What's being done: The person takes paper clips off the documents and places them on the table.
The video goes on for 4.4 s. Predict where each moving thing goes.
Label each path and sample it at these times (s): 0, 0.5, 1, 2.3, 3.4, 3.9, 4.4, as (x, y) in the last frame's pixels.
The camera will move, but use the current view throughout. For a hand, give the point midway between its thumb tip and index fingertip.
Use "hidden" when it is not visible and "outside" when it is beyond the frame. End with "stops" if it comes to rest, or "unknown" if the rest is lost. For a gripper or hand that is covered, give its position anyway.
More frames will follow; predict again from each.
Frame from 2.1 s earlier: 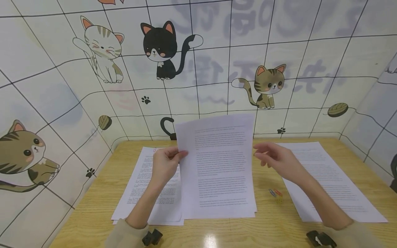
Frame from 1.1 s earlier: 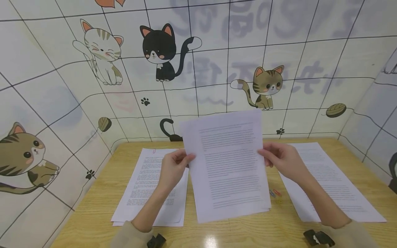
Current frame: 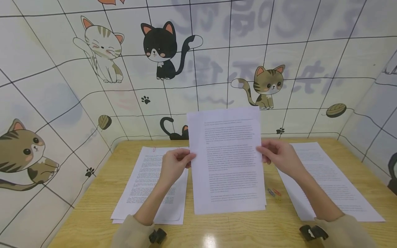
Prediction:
white printed document stack: (227, 161) (227, 162) (228, 166) (229, 176) stops
left hand: (197, 156) (198, 153) (200, 155) (203, 163) (203, 166) (199, 165) (190, 164)
right hand: (260, 150) (258, 151) (257, 153) (254, 163) (258, 163) (257, 156) (252, 152)

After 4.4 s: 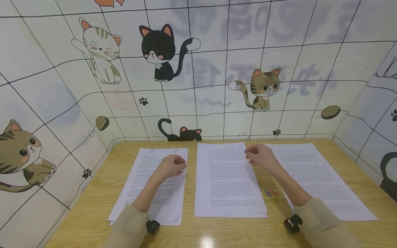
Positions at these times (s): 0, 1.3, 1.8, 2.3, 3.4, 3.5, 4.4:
pink paper clip: (176, 151) (176, 151) (176, 151) (176, 151) (174, 152) (173, 152) (176, 142)
pink paper clip: (151, 151) (151, 151) (151, 151) (151, 151) (149, 153) (149, 152) (147, 136)
left hand: (188, 165) (160, 169) (152, 168) (142, 168) (133, 171) (134, 170) (135, 162)
right hand: (249, 153) (217, 163) (203, 170) (194, 170) (188, 172) stops

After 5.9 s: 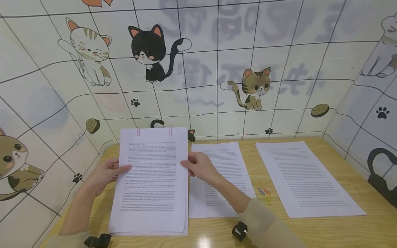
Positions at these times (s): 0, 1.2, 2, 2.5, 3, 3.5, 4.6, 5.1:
densely printed document stack: (152, 178) (183, 172) (206, 168) (211, 168) (211, 178) (210, 183) (212, 185) (209, 182)
pink paper clip: (171, 132) (199, 123) (220, 117) (228, 120) (239, 133) (244, 142) (245, 141) (255, 135)
pink paper clip: (138, 132) (163, 124) (183, 120) (188, 123) (199, 129) (205, 135) (206, 135) (201, 134)
left hand: (133, 165) (163, 162) (183, 158) (188, 160) (191, 165) (192, 168) (194, 169) (190, 168)
right hand: (184, 164) (215, 156) (236, 150) (243, 146) (251, 137) (249, 139) (251, 138) (263, 130)

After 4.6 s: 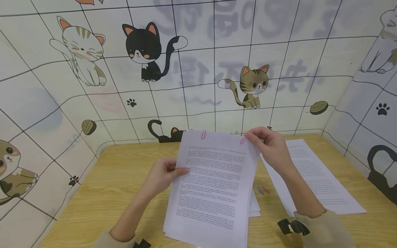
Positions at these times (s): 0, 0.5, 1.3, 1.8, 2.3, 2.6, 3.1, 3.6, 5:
densely printed document stack: (210, 185) (208, 183) (204, 174) (203, 170) stops
pink paper clip: (243, 140) (254, 134) (253, 140) (253, 146) hidden hidden hidden hidden (261, 201)
pink paper clip: (203, 135) (198, 133) (186, 126) (182, 123) (181, 122) (181, 122) (182, 122) (181, 122) (185, 124)
left hand: (192, 170) (188, 169) (182, 162) stops
right hand: (249, 137) (261, 129) (259, 136) (255, 152) (260, 166) (260, 176) (262, 189) (262, 196) (260, 157)

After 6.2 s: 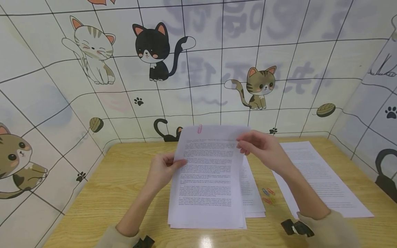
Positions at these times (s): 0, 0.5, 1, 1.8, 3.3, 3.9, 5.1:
densely printed document stack: (208, 174) (206, 180) (206, 186) (205, 191) (209, 176) (207, 169) (207, 167)
pink paper clip: (200, 129) (209, 136) (217, 143) (219, 145) (243, 147) (254, 156) hidden
left hand: (189, 162) (191, 165) (193, 167) (195, 168) (188, 160) (186, 157) (185, 156)
right hand: (242, 144) (233, 141) (226, 142) (225, 143) (247, 146) (257, 156) (270, 192)

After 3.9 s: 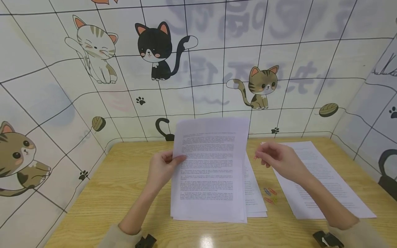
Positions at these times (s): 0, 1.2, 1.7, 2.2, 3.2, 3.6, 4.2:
pink paper clip: (256, 156) hidden hidden (272, 207) stops
right hand: (259, 156) (272, 192) (273, 201) (273, 198) (266, 163) (255, 156) (247, 157)

